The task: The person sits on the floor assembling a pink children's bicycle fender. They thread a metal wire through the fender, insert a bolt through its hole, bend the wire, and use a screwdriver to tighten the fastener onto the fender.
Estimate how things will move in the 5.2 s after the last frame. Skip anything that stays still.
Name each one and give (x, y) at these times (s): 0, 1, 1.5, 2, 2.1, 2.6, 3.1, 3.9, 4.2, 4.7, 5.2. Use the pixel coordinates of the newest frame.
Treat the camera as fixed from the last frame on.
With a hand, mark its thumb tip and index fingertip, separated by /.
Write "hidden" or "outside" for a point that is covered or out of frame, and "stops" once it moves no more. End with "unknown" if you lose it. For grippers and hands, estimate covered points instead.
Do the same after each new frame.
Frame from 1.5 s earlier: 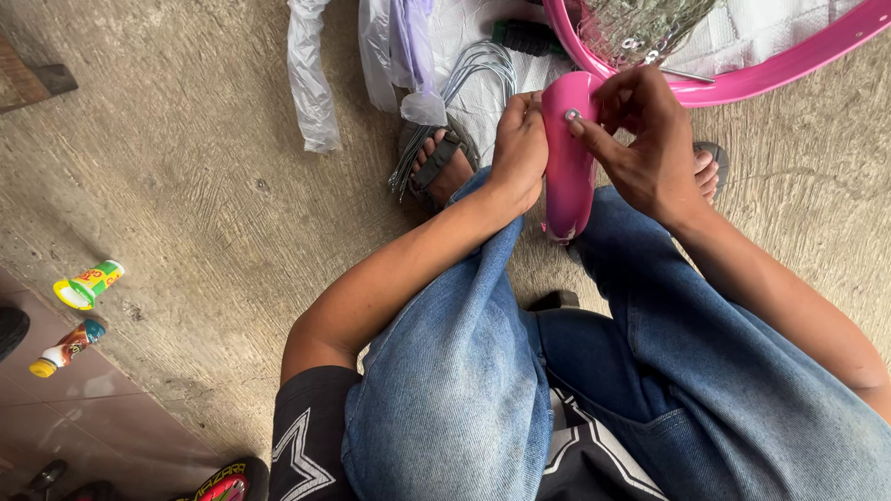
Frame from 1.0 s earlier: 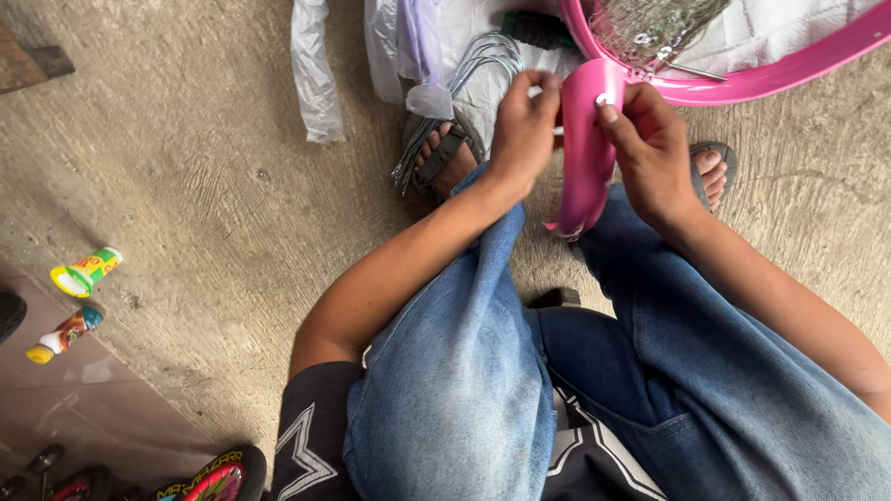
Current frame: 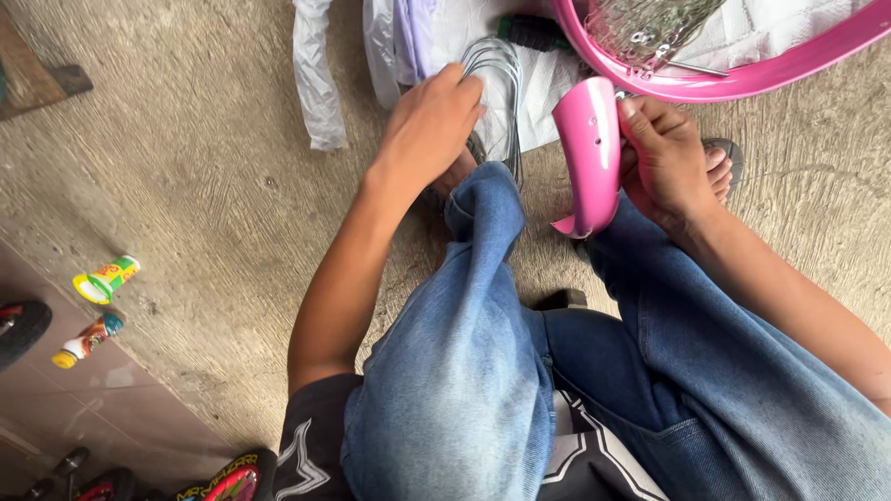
pink bicycle fender: (590, 156) (607, 164) (607, 175) (606, 173) (611, 170) (644, 150) (666, 168) (658, 144) (654, 146) (655, 160) (654, 164)
U-shaped metal wire stay: hidden (592, 122) (605, 149) (602, 131) (607, 139) (655, 153) (654, 157) (658, 131) (661, 126) (651, 141) (649, 157)
small metal two-hole clip: (621, 95) (636, 101) (617, 111) (615, 111) (626, 104) (675, 109) (682, 154) (653, 128) (649, 138) (641, 160) (639, 159)
left hand: (481, 104)/(466, 97) (582, 153)/(558, 146) (597, 181)/(561, 171) (595, 161)/(598, 166) (593, 175)/(596, 172) (587, 141)/(619, 149) (600, 142)/(632, 148) (618, 142)/(653, 151) (636, 150)/(638, 173) (638, 157)/(650, 155) (578, 125)/(617, 118)
right hand: (629, 104)/(616, 126) (646, 108)/(632, 134) (627, 122)/(617, 135) (626, 117)/(613, 132) (633, 113)/(621, 128) (685, 108)/(678, 99) (687, 166)/(703, 147) (663, 157)/(685, 139) (651, 159)/(671, 144) (654, 178)/(661, 139) (655, 179)/(662, 159)

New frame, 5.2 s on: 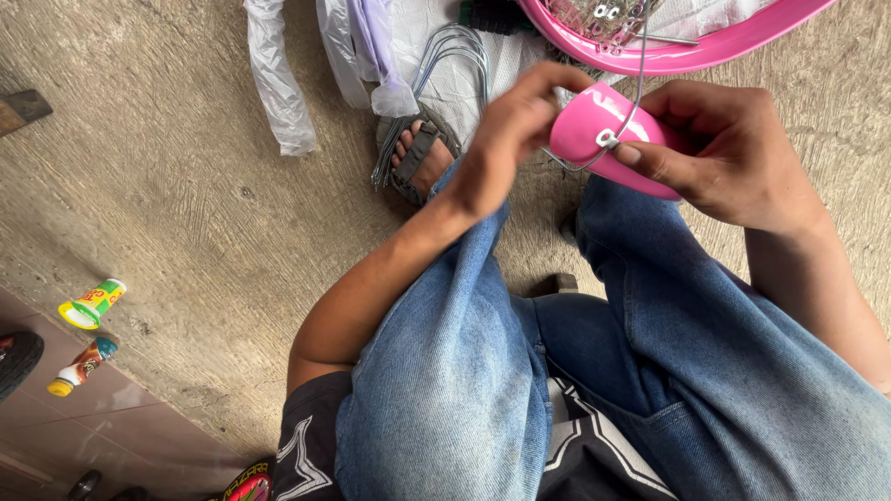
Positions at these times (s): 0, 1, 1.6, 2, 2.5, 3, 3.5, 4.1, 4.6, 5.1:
pink bicycle fender: (622, 143) (624, 156) (625, 153) (624, 141) (622, 143) (620, 147) (623, 143) (608, 137) (602, 141) (601, 142)
U-shaped metal wire stay: (617, 136) (618, 139) (619, 145) (617, 137) (610, 140) (610, 148) (612, 146) (602, 134) (595, 142) (598, 143)
small metal two-hole clip: (607, 139) hidden hidden (604, 146) (591, 152) (601, 160) (599, 155) (601, 146) (591, 155) (593, 157)
small silver bolt: hidden (605, 170) (606, 171) (599, 145) (586, 150) (598, 157) (594, 153) hidden hidden hidden
left hand: (543, 110)/(582, 99) (603, 183)/(612, 157) (600, 186)/(613, 171) (582, 156)/(576, 74) (589, 161)/(597, 131) (579, 157)/(590, 144) (594, 165)/(598, 135) (588, 144)/(593, 120) (577, 147)/(582, 139) (585, 155)/(587, 141)
right hand: (624, 159)/(630, 138) (620, 173)/(620, 151) (618, 172)/(628, 156) (616, 166)/(634, 135) (607, 170)/(628, 136) (614, 172)/(625, 133) (610, 168)/(634, 135) (617, 157)/(612, 116) (607, 164)/(609, 129) (610, 167)/(609, 134)

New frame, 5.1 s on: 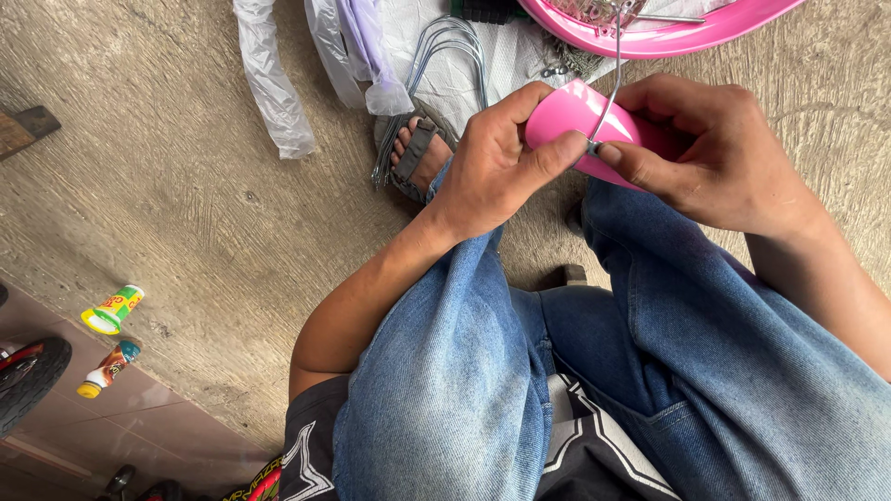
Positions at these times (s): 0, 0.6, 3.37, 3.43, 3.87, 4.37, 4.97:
pink bicycle fender: (599, 131) (560, 149) outside outside outside outside outside
U-shaped metal wire stay: (596, 132) (546, 135) outside outside outside outside outside
small metal two-hole clip: (592, 147) (531, 149) outside outside outside outside outside
small silver bolt: hidden (524, 145) outside outside outside outside outside
left hand: (582, 146)/(584, 131) (545, 151)/(547, 135) outside outside outside outside outside
right hand: (610, 156)/(609, 121) (567, 162)/(556, 131) unknown

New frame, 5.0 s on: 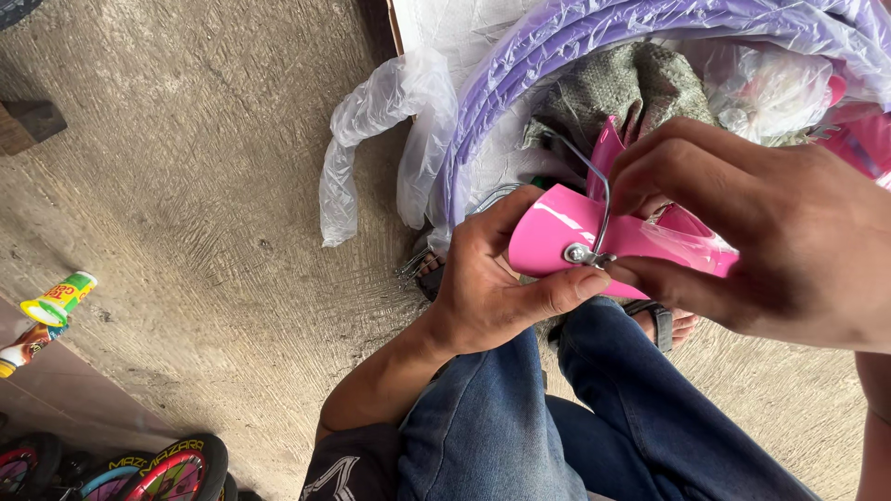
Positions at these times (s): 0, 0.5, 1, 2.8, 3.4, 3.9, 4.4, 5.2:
pink bicycle fender: (613, 246) (599, 239) (567, 222) (631, 362) (605, 365) (615, 396) outside outside
U-shaped metal wire stay: (599, 244) (591, 237) (564, 216) (668, 365) (638, 372) (641, 402) outside outside
small metal two-hole clip: (588, 257) (578, 248) (550, 228) (645, 359) (615, 368) (616, 392) outside outside
small silver bolt: (575, 253) (568, 244) (539, 221) (644, 356) (615, 366) (615, 389) outside outside
small silver bolt: (603, 260) (587, 254) (562, 235) hidden hidden hidden hidden hidden
left hand: (593, 284)/(580, 247) (589, 284)/(582, 226) (562, 249)/(534, 186) (656, 390)/(665, 340) (624, 405)/(602, 364) (626, 433)/(617, 385) outside outside
right hand: (620, 284)/(623, 212) (612, 266)/(632, 201) (590, 232)/(601, 193) unknown

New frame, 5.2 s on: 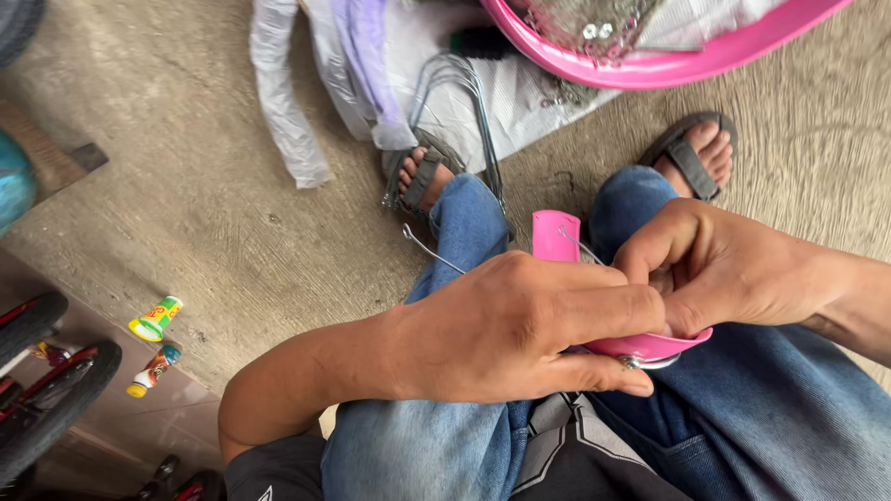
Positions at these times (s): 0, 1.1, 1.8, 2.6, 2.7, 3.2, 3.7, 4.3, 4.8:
pink bicycle fender: (620, 327) (564, 225) (565, 190) (535, 181) (532, 173) (595, 215) (622, 161) (644, 185) (640, 227)
U-shaped metal wire stay: (657, 365) (627, 259) (625, 256) (604, 152) (603, 142) (645, 224) (615, 195) (460, 225) (657, 241)
small metal two-hole clip: (631, 362) (607, 268) (617, 259) hidden hidden hidden hidden hidden (671, 231)
small silver bolt: (629, 363) (607, 271) (617, 261) (627, 248) (628, 247) (635, 238) (636, 179) (665, 208) (671, 226)
left hand: (638, 399)/(648, 338) (610, 286)/(590, 241) (619, 282)/(598, 230) (599, 255)/(611, 217) (600, 254)/(611, 218) (641, 258)/(612, 197) (640, 191)/(619, 155) (680, 224)/(667, 173) (670, 266)/(661, 215)
right hand: (656, 333)/(645, 328) (628, 291)/(609, 247) (637, 268)/(623, 225) (626, 282)/(676, 258) (631, 279)/(671, 249) (617, 248)/(646, 221) (652, 182)/(661, 165) (673, 223)/(671, 189) (686, 246)/(675, 208)

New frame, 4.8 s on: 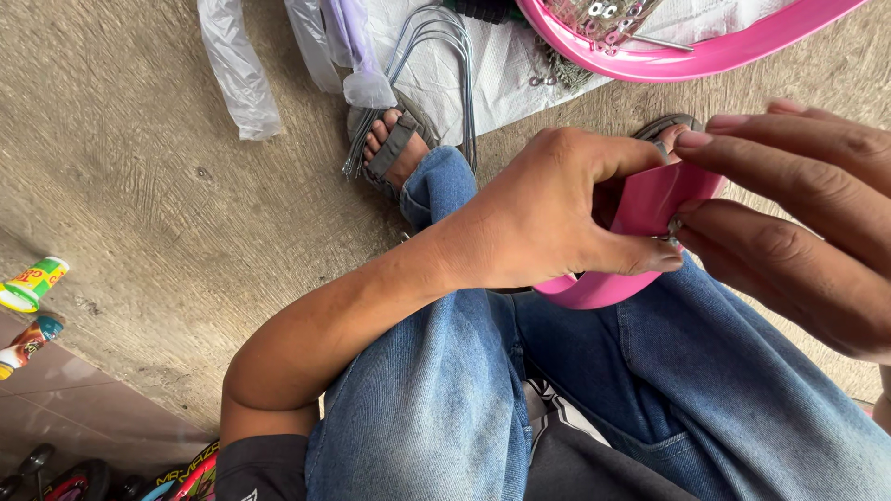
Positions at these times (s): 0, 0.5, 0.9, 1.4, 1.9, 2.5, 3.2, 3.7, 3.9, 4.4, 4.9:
pink bicycle fender: (643, 223) (652, 219) (658, 207) (671, 172) (671, 166) (675, 168) (676, 168) (671, 169) (665, 165) (640, 169) (620, 166)
U-shaped metal wire stay: (660, 238) (405, 241) (678, 224) (670, 203) (671, 194) (672, 200) (673, 197) (670, 195) (663, 193) (642, 197) (621, 194)
small metal two-hole clip: (675, 230) (688, 221) (696, 213) (701, 184) (699, 178) (702, 182) (701, 181) (702, 173) (686, 177) (667, 179) (644, 175)
small silver bolt: (675, 224) (689, 218) (699, 208) (710, 181) (706, 175) (709, 178) (706, 178) (706, 176) (690, 175) (673, 177) (649, 174)
left hand: (672, 265)/(665, 212) (683, 249)/(677, 207) (690, 241)/(681, 188) (699, 203)/(672, 166) (702, 199)/(681, 155) (704, 204)/(686, 165) (701, 202)/(682, 161) (694, 203)/(684, 145) (692, 195)/(675, 150) (665, 201)/(645, 160) (643, 202)/(635, 150)
right hand: (684, 246)/(686, 206) (690, 230)/(708, 210) (701, 221)/(710, 198) (718, 202)/(731, 169) (712, 203)/(747, 172) (727, 209)/(722, 183) (719, 212)/(726, 184) (698, 204)/(727, 166) (697, 197)/(708, 173) (672, 205)/(692, 174) (651, 196)/(666, 169)

